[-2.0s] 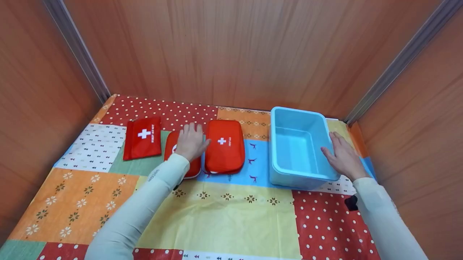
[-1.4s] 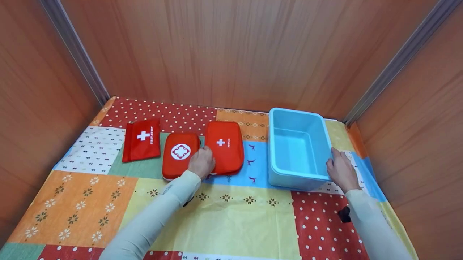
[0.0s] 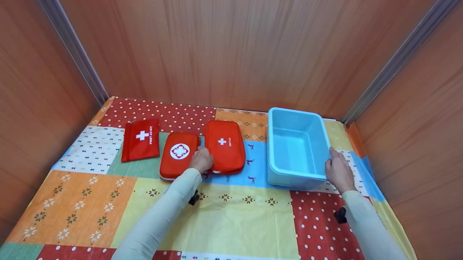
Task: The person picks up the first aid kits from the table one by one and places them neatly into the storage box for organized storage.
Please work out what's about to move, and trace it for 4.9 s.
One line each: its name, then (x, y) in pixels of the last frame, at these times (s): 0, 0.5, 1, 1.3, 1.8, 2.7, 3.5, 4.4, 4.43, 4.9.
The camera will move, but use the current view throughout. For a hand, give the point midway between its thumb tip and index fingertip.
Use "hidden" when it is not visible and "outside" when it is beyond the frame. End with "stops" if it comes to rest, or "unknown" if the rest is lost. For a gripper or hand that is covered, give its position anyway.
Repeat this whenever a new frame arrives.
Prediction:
red soft zippered first aid bag: (225, 147) (226, 146) (227, 144) (228, 142) (226, 129) (230, 118) (242, 121) (257, 128) (258, 128) (265, 131)
left hand: (205, 156) (209, 156) (210, 153) (210, 151) (207, 140) (210, 129) (220, 131) (235, 135) (236, 135) (244, 137)

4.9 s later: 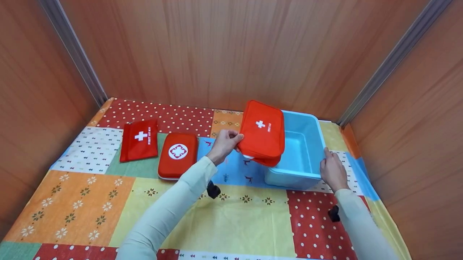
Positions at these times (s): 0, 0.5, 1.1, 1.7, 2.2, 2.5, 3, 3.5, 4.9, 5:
red soft zippered first aid bag: (262, 131) (270, 134) (282, 137) (290, 142) (291, 143) (292, 144) (291, 153) (286, 153) stops
left hand: (241, 137) (249, 138) (261, 139) (272, 141) (275, 140) (276, 139) (276, 145) (270, 141) (190, 144) (184, 146)

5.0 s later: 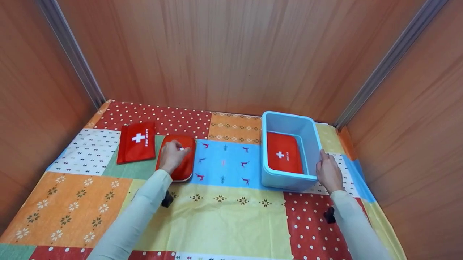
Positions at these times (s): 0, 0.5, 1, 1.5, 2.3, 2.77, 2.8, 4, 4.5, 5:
red hard first aid case with round emblem: (176, 158) (176, 158) (176, 158) (176, 158) (179, 155) (180, 152) (180, 151) (210, 130) (222, 128) (237, 127)
left hand: (181, 148) (163, 160) (162, 165) (159, 161) (161, 164) (161, 160) (162, 159) (189, 136) (203, 133) (218, 132)

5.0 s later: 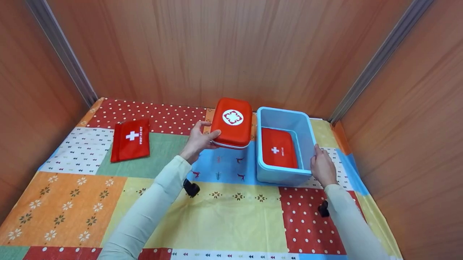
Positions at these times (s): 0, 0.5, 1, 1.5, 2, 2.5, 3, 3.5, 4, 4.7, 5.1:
red hard first aid case with round emblem: (231, 123) (247, 129) (262, 134) (270, 138) (275, 143) (277, 147) (282, 151) stops
left hand: (212, 128) (227, 130) (243, 133) (252, 135) (259, 137) (263, 136) (256, 139) (262, 148) (264, 159) (200, 148) (135, 154)

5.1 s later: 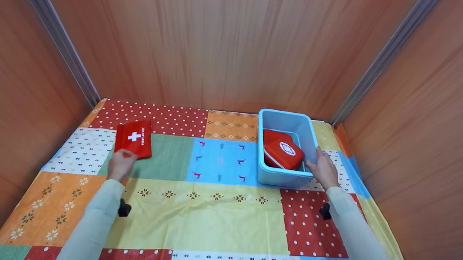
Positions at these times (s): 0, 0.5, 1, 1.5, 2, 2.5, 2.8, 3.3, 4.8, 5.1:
flat red first aid pouch: (133, 140) (133, 140) (133, 140) (133, 140) (134, 140) (135, 139) (137, 138) (141, 137) (190, 118) (214, 117)
left hand: (136, 155) (121, 162) (123, 162) (114, 158) (117, 158) (117, 158) (119, 151) (129, 149) (175, 122) (198, 120)

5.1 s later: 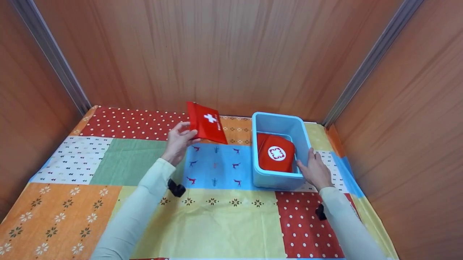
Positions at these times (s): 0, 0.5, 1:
flat red first aid pouch: (207, 123) (233, 127) (260, 142)
left hand: (191, 126) (218, 129) (245, 141)

